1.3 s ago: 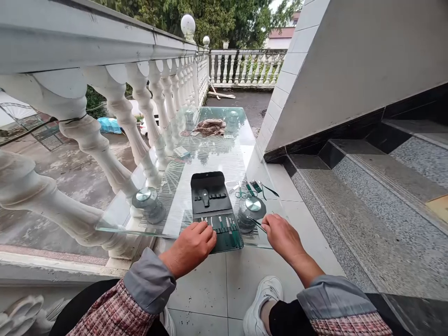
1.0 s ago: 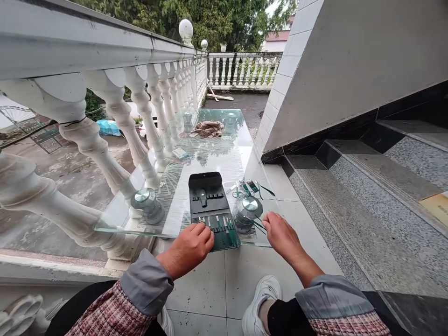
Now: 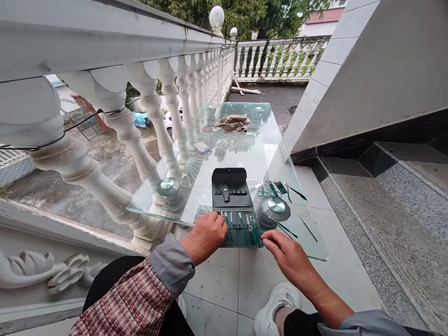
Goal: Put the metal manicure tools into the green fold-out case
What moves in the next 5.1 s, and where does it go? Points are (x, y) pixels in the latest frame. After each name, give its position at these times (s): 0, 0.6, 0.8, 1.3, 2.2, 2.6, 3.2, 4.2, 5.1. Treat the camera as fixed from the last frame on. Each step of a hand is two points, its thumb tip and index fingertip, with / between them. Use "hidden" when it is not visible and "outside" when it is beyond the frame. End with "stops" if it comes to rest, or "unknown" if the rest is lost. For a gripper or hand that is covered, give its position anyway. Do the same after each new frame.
slim green metal manicure tool: (258, 232) (247, 239) (245, 236) (243, 232) (240, 230) stops
thin green metal manicure pick: (288, 230) (288, 230) (288, 230) (288, 230) (288, 230) (288, 230) (288, 230) (295, 237) (242, 238)
right hand: (265, 239)/(263, 245) (256, 247)/(251, 248) (254, 246)/(249, 246) (250, 251)/(243, 244) (245, 243)/(249, 245) (272, 229)/(269, 228) (298, 233)/(298, 239) (306, 250)/(306, 254) (259, 254)/(247, 248)

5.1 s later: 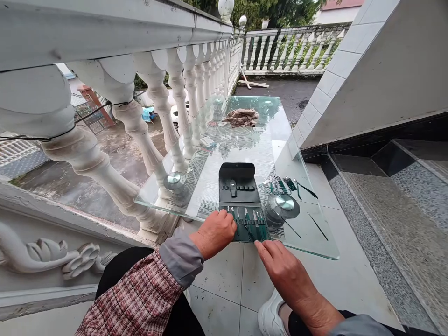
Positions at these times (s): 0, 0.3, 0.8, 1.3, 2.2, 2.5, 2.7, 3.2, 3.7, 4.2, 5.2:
thin green metal manicure pick: (250, 233) (251, 232) (247, 233) (244, 230) (246, 227) (245, 229) (245, 229) (244, 228) stops
left hand: (225, 227)/(227, 230) (226, 226)/(227, 229) (226, 227)/(227, 230) (215, 215)/(217, 218) (215, 218)/(218, 219) stops
right hand: (267, 249)/(254, 243) (265, 246)/(256, 241) (259, 246)/(249, 242) (253, 242)/(245, 243) (248, 238)/(245, 242) (255, 242)/(246, 241) (254, 241)/(246, 242) (249, 238)/(244, 240) (247, 236)/(250, 240) (248, 236)/(252, 238) (251, 234)/(255, 235)

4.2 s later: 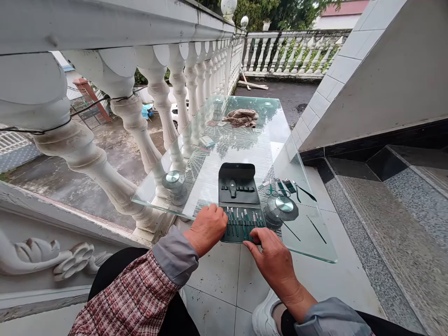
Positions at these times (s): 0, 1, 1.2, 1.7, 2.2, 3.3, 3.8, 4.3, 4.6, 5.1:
thin green metal manicure stick: (292, 231) (292, 231) (292, 231) (292, 231) (288, 226) (262, 234) (262, 233) (259, 233) (259, 232) (256, 230)
left hand: (217, 220)/(219, 223) (217, 220)/(219, 223) (216, 220)/(219, 223) (216, 220)/(219, 223) (214, 220)/(218, 223) (229, 224)/(232, 219) (231, 227)/(233, 222) (229, 226)/(232, 224) stops
right hand: (249, 238)/(252, 240) (251, 236)/(255, 237) (258, 237)/(259, 241) (255, 238)/(253, 241) (292, 229)/(293, 228) (271, 242)/(267, 245) (273, 242)/(264, 241) (271, 241)/(261, 240) (271, 241)/(262, 244) (261, 247)/(254, 240)

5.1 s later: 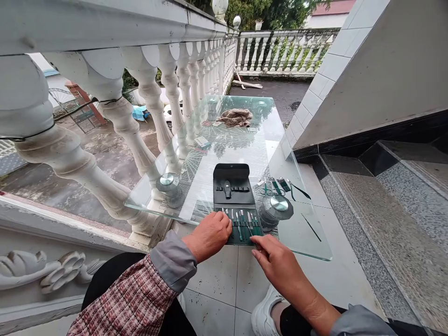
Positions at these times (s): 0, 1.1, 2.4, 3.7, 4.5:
long dark green manicure tool: (311, 228) (311, 228) (311, 228) (306, 221) (242, 231)
right hand: (256, 248)/(250, 241) (257, 248)/(262, 253) (256, 239)/(253, 241) (310, 222)/(309, 227) (248, 237)/(248, 241)

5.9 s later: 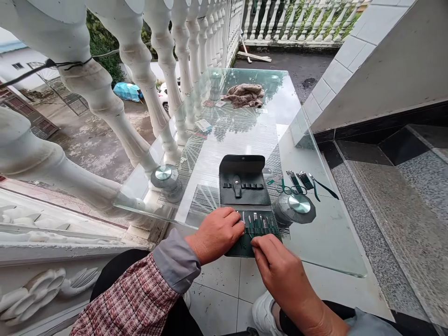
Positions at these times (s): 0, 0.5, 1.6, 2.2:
long dark green manicure tool: (251, 238) (250, 249) (250, 239) (250, 235)
left hand: (245, 230)/(239, 231) (244, 230)/(238, 231) (244, 230)/(239, 231) (234, 215)/(240, 214)
right hand: (258, 246)/(252, 250) (263, 264)/(263, 258) (256, 250)/(263, 258) (266, 249)/(257, 241)

